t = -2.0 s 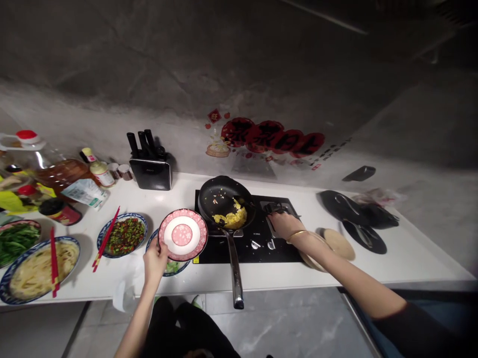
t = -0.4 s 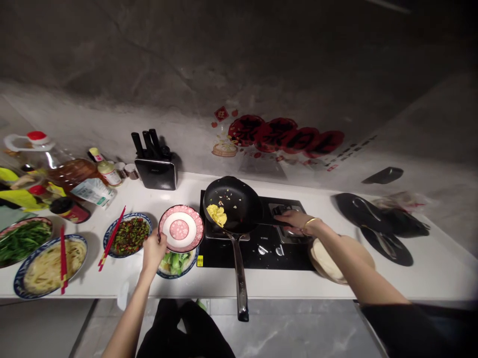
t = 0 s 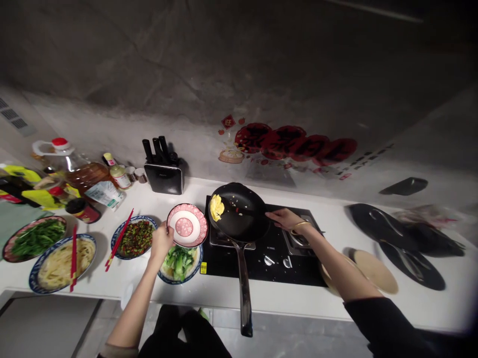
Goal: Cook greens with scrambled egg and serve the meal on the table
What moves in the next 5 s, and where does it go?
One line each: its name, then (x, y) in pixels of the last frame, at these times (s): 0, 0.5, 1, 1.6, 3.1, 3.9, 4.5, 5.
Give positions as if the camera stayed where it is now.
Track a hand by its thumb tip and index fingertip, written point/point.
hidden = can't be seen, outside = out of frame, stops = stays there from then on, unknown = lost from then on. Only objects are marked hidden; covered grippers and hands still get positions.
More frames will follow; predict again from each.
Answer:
small pink and white patterned dish: (187, 226) (188, 222) (188, 220) (194, 214) (203, 208) (175, 207) stops
black spatula with red band: (243, 212) (248, 223) (251, 235) (253, 228) (263, 226) (246, 217) (254, 215) (264, 234)
scrambled egg: (217, 207) (217, 209) (220, 212) (214, 202) (204, 207) (175, 208) stops
left hand: (170, 227)/(174, 228) (173, 222)/(176, 222) (173, 220)/(175, 220) (178, 216)/(182, 217) (187, 207)/(190, 207) (167, 210)/(165, 210) (169, 206)/(163, 203) (238, 293)/(240, 303)
right hand: (263, 214)/(269, 222) (273, 227)/(283, 240) (277, 246)/(286, 264) (288, 246)/(297, 269) (288, 255)/(281, 260) (261, 236)/(258, 228) (265, 228)/(263, 220) (284, 261)/(281, 251)

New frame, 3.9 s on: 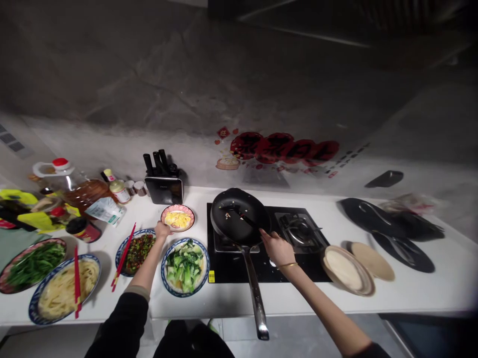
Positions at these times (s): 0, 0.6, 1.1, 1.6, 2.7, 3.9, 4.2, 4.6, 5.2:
black spatula with red band: (249, 221) (256, 219) (268, 236) (288, 261) (406, 316) (433, 328) (451, 322) (339, 256) (286, 243)
lump of white lard: hidden hidden hidden hidden hidden (382, 276) (387, 265) (304, 232) (262, 231)
left hand: (170, 221)/(167, 221) (172, 217)/(166, 215) (251, 298)/(253, 308) (265, 292)/(263, 305) outside outside outside outside (271, 334)/(257, 319)
right hand: (265, 238)/(261, 230) (268, 230)/(266, 223) (290, 261)/(286, 251) (313, 308)/(305, 308) outside/(433, 355) outside outside (372, 272)/(364, 283) (314, 268)/(302, 254)

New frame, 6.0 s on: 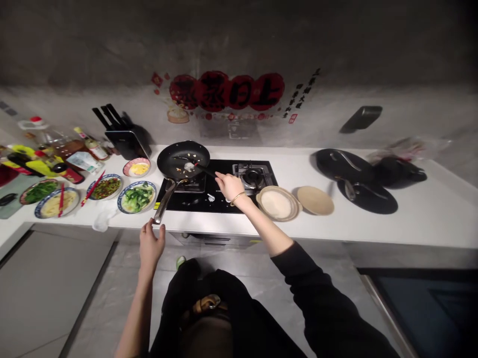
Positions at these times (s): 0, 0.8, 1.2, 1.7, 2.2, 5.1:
black spatula with red band: (205, 170) (189, 166) (179, 161) (183, 158) (173, 157) hidden
lump of white lard: (189, 167) (172, 162) hidden hidden hidden hidden
left hand: (162, 226)/(154, 218) (123, 224)/(123, 216) (121, 224)/(123, 217) (111, 232)/(115, 225) (147, 208)/(156, 216) (35, 199)/(36, 195)
right hand: (217, 179)/(216, 173) (200, 169)/(200, 167) (184, 164)/(187, 163) (192, 161)/(196, 162) (178, 161)/(181, 161) unknown

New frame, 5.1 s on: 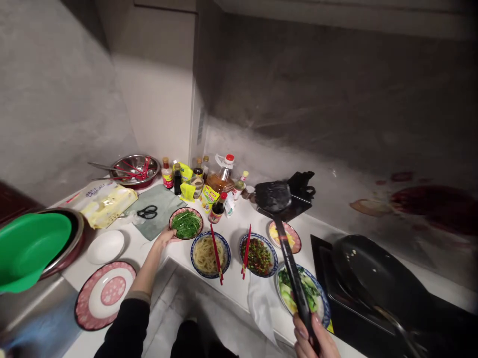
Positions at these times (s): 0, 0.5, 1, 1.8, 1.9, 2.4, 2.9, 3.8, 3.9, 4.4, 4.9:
black spatula with red band: hidden (269, 264) outside outside outside outside outside outside outside outside outside
large pink and white patterned bowl: (186, 224) (262, 236) (380, 254) (472, 268) (475, 267) (447, 259) (436, 253) (436, 258) (440, 260) (449, 261) (447, 262)
cut green chives: (186, 225) (259, 238) (401, 265) outside outside outside outside outside stops

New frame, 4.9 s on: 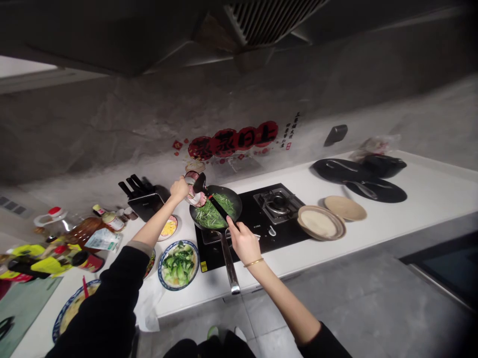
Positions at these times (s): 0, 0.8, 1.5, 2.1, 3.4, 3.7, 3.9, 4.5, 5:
black spatula with red band: (214, 203) (226, 210) (218, 205) (226, 210) (216, 212) (214, 216) (213, 218) (208, 227) (225, 209)
large pink and white patterned bowl: (195, 188) (192, 189) (193, 191) (188, 194) (86, 285) (72, 294) (65, 298) (41, 315) (41, 315)
left hand: (188, 184)/(183, 179) (183, 184)/(181, 179) (185, 187)/(181, 182) (180, 192)/(177, 188) (43, 314)/(52, 309) unknown
right hand: (235, 230)/(228, 217) (245, 233)/(240, 222) (235, 230)/(232, 217) (242, 233)/(238, 222) (226, 220)/(229, 222) unknown

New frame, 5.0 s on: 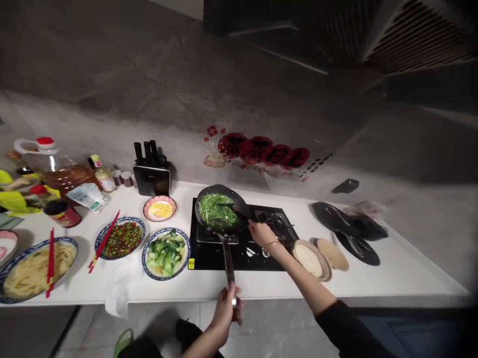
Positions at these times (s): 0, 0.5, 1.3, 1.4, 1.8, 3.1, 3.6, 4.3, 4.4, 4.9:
black spatula with red band: (240, 214) (235, 213) (246, 221) (243, 209) (257, 231) (258, 230) (243, 210) (245, 221) (245, 228) (256, 224)
left hand: (232, 279)/(238, 290) (236, 281)/(238, 295) (234, 285)/(238, 295) (235, 286)/(238, 295) (234, 288)/(238, 297) (234, 287)/(239, 298) (234, 284)/(238, 296) (234, 284)/(238, 296) (234, 284)/(238, 296) (232, 278)/(237, 288)
right hand: (253, 228)/(251, 223) (247, 225)/(244, 220) (260, 232)/(257, 227) (251, 221)/(250, 215) (274, 235)/(268, 232) (278, 231)/(269, 232) (256, 214)/(253, 216) (259, 231)/(254, 231) (260, 236)/(253, 234) (277, 225)/(272, 227)

